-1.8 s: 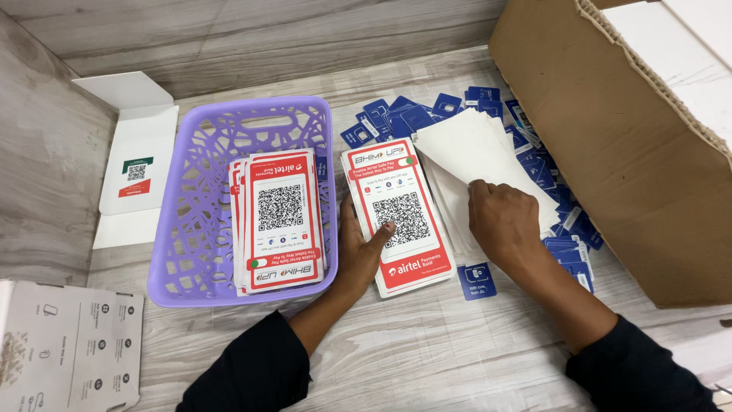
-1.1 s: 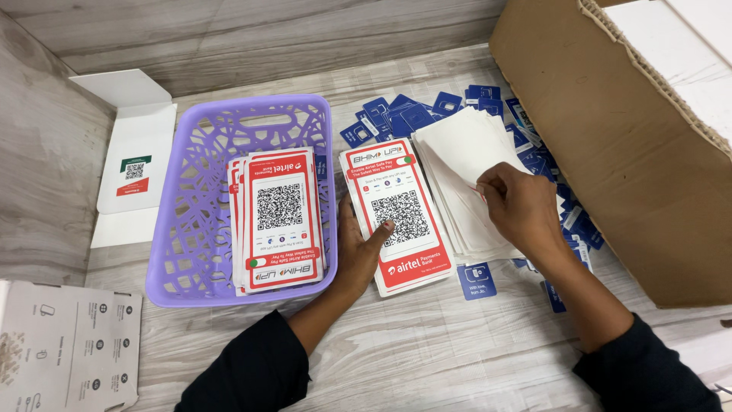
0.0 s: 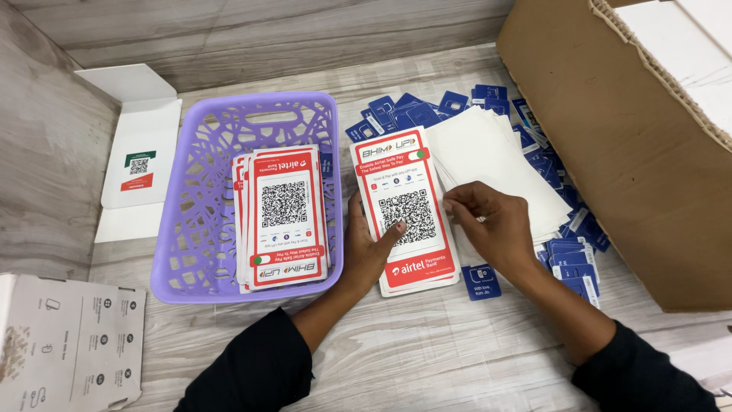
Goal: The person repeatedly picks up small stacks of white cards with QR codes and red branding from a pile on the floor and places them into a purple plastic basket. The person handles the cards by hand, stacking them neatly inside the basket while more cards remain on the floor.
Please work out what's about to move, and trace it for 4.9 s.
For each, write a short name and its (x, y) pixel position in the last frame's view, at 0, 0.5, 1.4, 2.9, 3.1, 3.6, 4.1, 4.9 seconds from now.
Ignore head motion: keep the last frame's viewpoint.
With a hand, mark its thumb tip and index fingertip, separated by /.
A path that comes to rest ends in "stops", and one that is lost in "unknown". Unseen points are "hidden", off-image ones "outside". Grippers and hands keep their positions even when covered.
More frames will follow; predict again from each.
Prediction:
stack of red and white QR cards: (406, 217) (403, 218) (402, 229) (400, 230) (411, 220) (420, 183) (300, 173) (277, 218)
red and white QR card: (498, 172) (483, 165) (419, 208) (395, 233) hidden hidden hidden hidden
left hand: (404, 223)/(373, 186) (401, 224)/(370, 186) (396, 217)/(372, 188) (385, 207)/(374, 183) (399, 222)/(376, 187) (405, 225)/(384, 186) (248, 233)/(212, 168) (368, 291)/(358, 258)
right hand: (451, 205)/(449, 198) (474, 197)/(494, 173) (454, 199)/(446, 205) (470, 198)/(467, 200) (443, 220)/(453, 187) (444, 224)/(448, 200) (318, 229)/(307, 188) (390, 216)/(399, 177)

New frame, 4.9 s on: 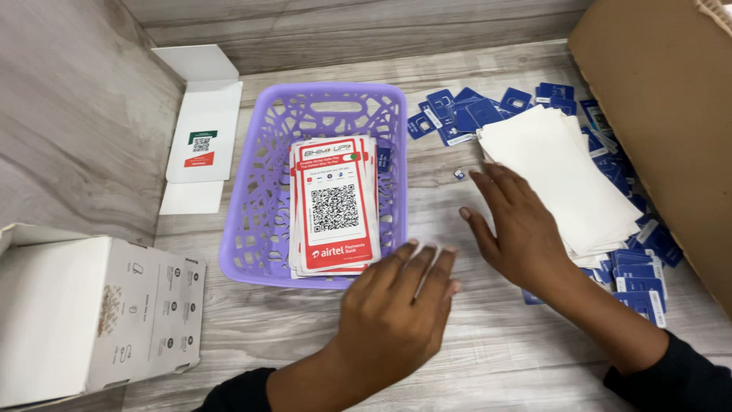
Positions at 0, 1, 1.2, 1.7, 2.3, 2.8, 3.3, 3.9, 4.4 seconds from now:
stack of red and white QR cards: hidden (532, 170) (488, 209) (475, 209) (471, 220) (472, 211) (471, 211) (469, 212) (464, 218)
red and white QR card: hidden hidden (590, 174) (564, 169) (502, 195) (473, 211) (472, 211) (470, 212) (465, 218)
left hand: (453, 286)/(446, 252) (479, 221)/(464, 183) (483, 226)/(460, 184) (464, 219)/(443, 183) (463, 212)/(449, 184) (464, 218)/(439, 180) (461, 216)/(437, 182) (461, 217)/(438, 184) (465, 212)/(446, 186)
right hand: (464, 211)/(476, 172) (575, 200)/(573, 184) (524, 222)/(523, 199) (559, 211)/(579, 180) (529, 223)/(554, 170) (537, 215)/(580, 175) (538, 230)/(577, 179) (565, 216)/(576, 175) (536, 218)/(541, 185)

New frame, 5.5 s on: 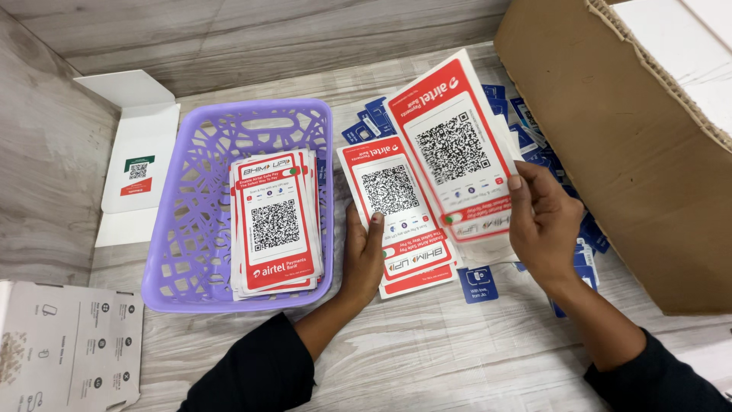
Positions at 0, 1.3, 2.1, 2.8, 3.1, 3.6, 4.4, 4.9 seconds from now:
left hand: (381, 218)/(376, 196) (391, 225)/(363, 197) stops
right hand: (513, 177)/(504, 166) (472, 209)/(491, 179) (503, 187)/(503, 166) (465, 207)/(494, 178) (466, 209)/(496, 174) (460, 196)/(489, 181) (469, 193)/(482, 164) (487, 210)/(480, 183)

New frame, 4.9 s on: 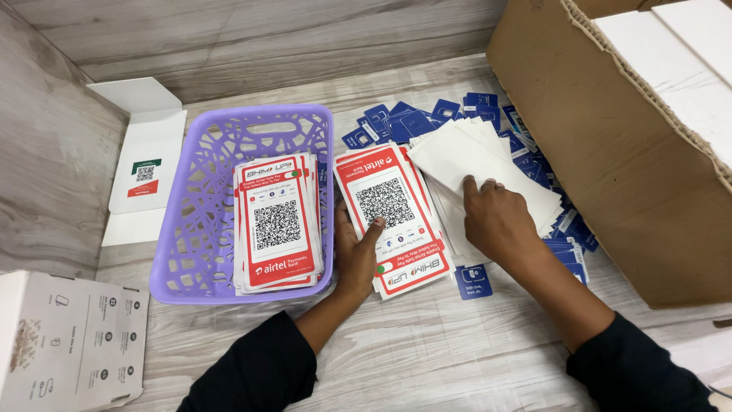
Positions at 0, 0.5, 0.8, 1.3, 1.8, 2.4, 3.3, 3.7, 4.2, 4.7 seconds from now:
stack of red and white QR cards: (392, 220) (394, 222) (393, 228) (401, 227) (400, 226) (395, 232) (399, 177) (277, 190) (280, 217) (280, 217)
left hand: (381, 219)/(358, 195) (385, 222)/(362, 196) (378, 214)/(366, 194) (388, 222)/(364, 196) (383, 220)/(359, 195) (380, 216)/(371, 198) (370, 266)/(324, 206) (202, 244)/(156, 185) (304, 292)/(274, 305) (411, 320)/(406, 286)
right hand: (482, 211)/(475, 184) (509, 165)/(517, 160) (454, 207)/(453, 195) (463, 204)/(489, 174) (464, 199)/(486, 173) (447, 208)/(461, 169) (410, 242)/(433, 170) (292, 256)/(279, 213) (299, 264)/(309, 227) (442, 213)/(470, 170)

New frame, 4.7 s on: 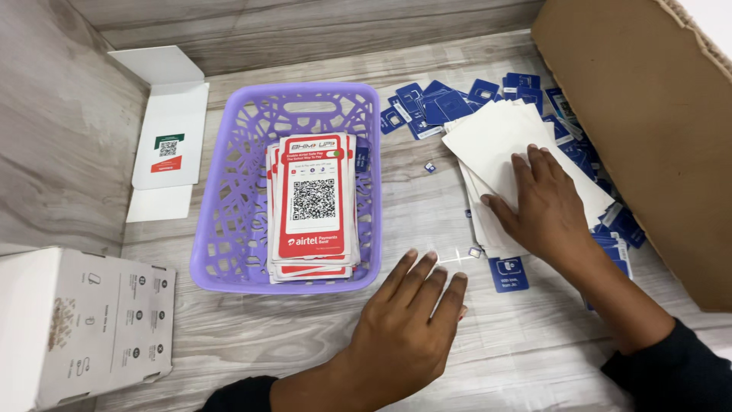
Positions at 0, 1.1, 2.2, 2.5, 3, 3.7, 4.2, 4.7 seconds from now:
stack of red and white QR cards: hidden (490, 173) (430, 196) (431, 199) (432, 199) (434, 204) (433, 203) (440, 208)
red and white QR card: hidden hidden (526, 151) (522, 152) (528, 137) (435, 204) (433, 203) hidden
left hand: (463, 311)/(458, 276) (438, 209)/(421, 173) (409, 203)/(401, 182) (408, 203)/(401, 181) (410, 202)/(402, 182) (422, 208)/(395, 182) (410, 205)/(397, 179) (436, 214)/(405, 182)
right hand: (484, 200)/(518, 156) (522, 187)/(519, 170) (525, 187)/(527, 185) (514, 192)/(527, 192) (571, 160)/(567, 172) (512, 193)/(537, 167) (551, 179)/(546, 162) (487, 214)/(490, 187)

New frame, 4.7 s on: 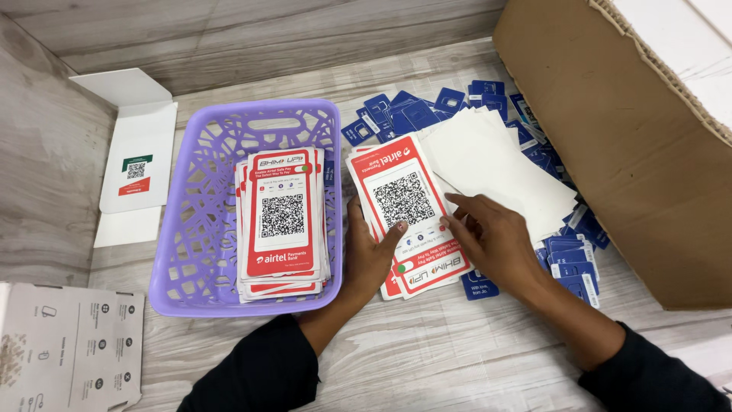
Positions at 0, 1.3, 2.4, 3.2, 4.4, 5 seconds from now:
stack of red and white QR cards: (406, 217) (402, 215) (401, 216) (404, 219) (397, 222) (439, 197)
red and white QR card: (498, 174) (486, 165) (474, 164) (411, 212) (396, 219) hidden
left hand: (402, 224)/(371, 193) (390, 219)/(365, 192) (389, 218)/(365, 192) (394, 218)/(373, 195) (382, 214)/(374, 194) (407, 240)/(383, 207)
right hand: (450, 222)/(452, 195) (461, 177)/(487, 179) (474, 210)/(484, 198) (444, 212)/(447, 203) (494, 178)/(484, 186) (456, 226)/(465, 201)

